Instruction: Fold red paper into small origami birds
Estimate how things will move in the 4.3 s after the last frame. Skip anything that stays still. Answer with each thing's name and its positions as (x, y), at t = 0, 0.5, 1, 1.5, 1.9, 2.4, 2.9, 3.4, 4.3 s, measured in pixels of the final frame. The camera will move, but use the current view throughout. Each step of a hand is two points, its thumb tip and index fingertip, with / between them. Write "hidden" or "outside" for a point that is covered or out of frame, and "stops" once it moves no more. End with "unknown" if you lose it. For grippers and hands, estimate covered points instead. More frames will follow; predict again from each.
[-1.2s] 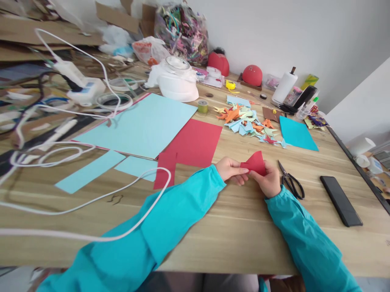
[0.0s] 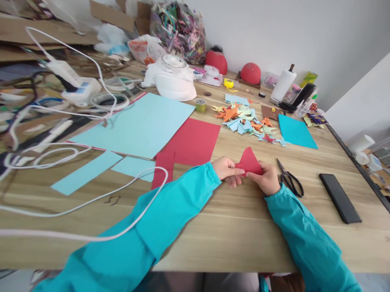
small folded red paper: (249, 162) (245, 161) (244, 163) (243, 163) (241, 158) (240, 159) (246, 158) stops
left hand: (249, 172)/(244, 177) (247, 176)/(244, 178) (246, 179)/(245, 178) (247, 181)/(246, 177) (252, 173)/(251, 162) (251, 171)/(251, 163) (252, 170)/(246, 174) stops
right hand: (243, 175)/(247, 169) (245, 174)/(249, 169) (248, 173)/(249, 164) (248, 170)/(249, 163) (248, 170)/(249, 167) (246, 169)/(248, 169) (250, 165)/(253, 168) stops

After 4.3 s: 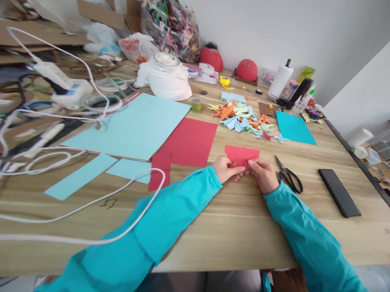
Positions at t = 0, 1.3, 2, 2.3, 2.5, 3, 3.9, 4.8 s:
small folded red paper: (242, 155) (244, 158) (244, 159) (244, 159) (244, 160) (243, 155) (250, 153) (248, 159)
left hand: (251, 169)/(243, 173) (246, 171)/(243, 176) (250, 175)/(246, 176) (248, 174)/(245, 177) (248, 175)/(244, 177) (250, 167)/(242, 173) (253, 169)/(245, 172) (253, 177)/(247, 180)
right hand: (249, 161)/(249, 169) (241, 169)/(244, 170) (248, 162)/(246, 171) (242, 168)/(242, 172) (243, 167)/(241, 172) (243, 164)/(246, 178) (252, 159)/(251, 177) (250, 161)/(248, 185)

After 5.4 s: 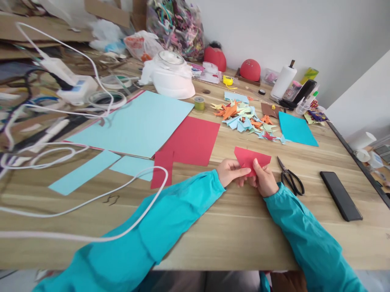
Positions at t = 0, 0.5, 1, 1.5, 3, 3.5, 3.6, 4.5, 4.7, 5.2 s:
left hand: (255, 170)/(248, 175) (251, 164)/(244, 176) (243, 152)/(241, 177) (248, 159)/(242, 171) (255, 177)/(251, 177) (250, 161)/(245, 170) (249, 161)/(243, 172) (235, 146)/(241, 162) (250, 164)/(242, 173) (251, 164)/(242, 173)
right hand: (253, 160)/(252, 181) (239, 176)/(239, 184) (240, 175)/(241, 182) (247, 165)/(247, 179) (257, 157)/(251, 175) (252, 160)/(250, 170) (250, 161)/(248, 174) (250, 162)/(253, 180) (253, 160)/(252, 176) (250, 163)/(248, 175)

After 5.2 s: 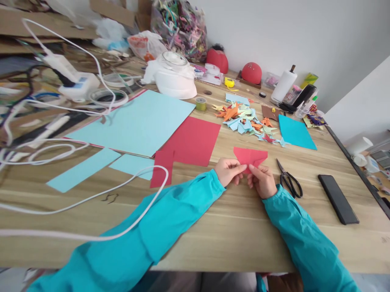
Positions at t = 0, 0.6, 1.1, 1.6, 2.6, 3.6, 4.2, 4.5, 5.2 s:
small folded red paper: (250, 157) (250, 159) (250, 160) (244, 162) (243, 173) (245, 169) stops
left hand: (251, 166)/(242, 174) (238, 165)/(247, 161) (239, 163)/(247, 165) (244, 158)/(242, 158) (243, 161)/(244, 158) (240, 165)/(246, 162) (240, 165)/(238, 159) (240, 165)/(236, 157) (243, 165)/(241, 155)
right hand: (250, 164)/(248, 177) (254, 161)/(250, 174) (254, 161)/(249, 175) (264, 158)/(251, 176) (250, 165)/(252, 161) (250, 168)/(250, 162) (250, 167)/(257, 159) (251, 166)/(254, 160) (253, 163)/(254, 161)

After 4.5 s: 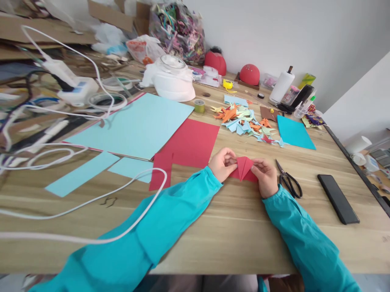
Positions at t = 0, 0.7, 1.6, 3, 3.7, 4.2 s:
left hand: (239, 166)/(234, 158) (242, 166)/(240, 157) (241, 163)/(241, 157) (244, 165)/(244, 163) (245, 166)/(238, 164) (245, 164)/(237, 165)

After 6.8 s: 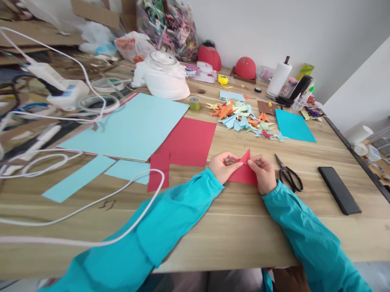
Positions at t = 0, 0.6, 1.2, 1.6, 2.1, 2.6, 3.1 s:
small folded red paper: (244, 170) (243, 168) (242, 169) (242, 170) (242, 170) (241, 173) (239, 178)
right hand: (248, 161)/(251, 163) (254, 155)/(250, 160) (246, 161)/(246, 166) (246, 162)/(246, 167) (247, 160)/(247, 169) (243, 165)/(245, 169) (239, 172)/(244, 174)

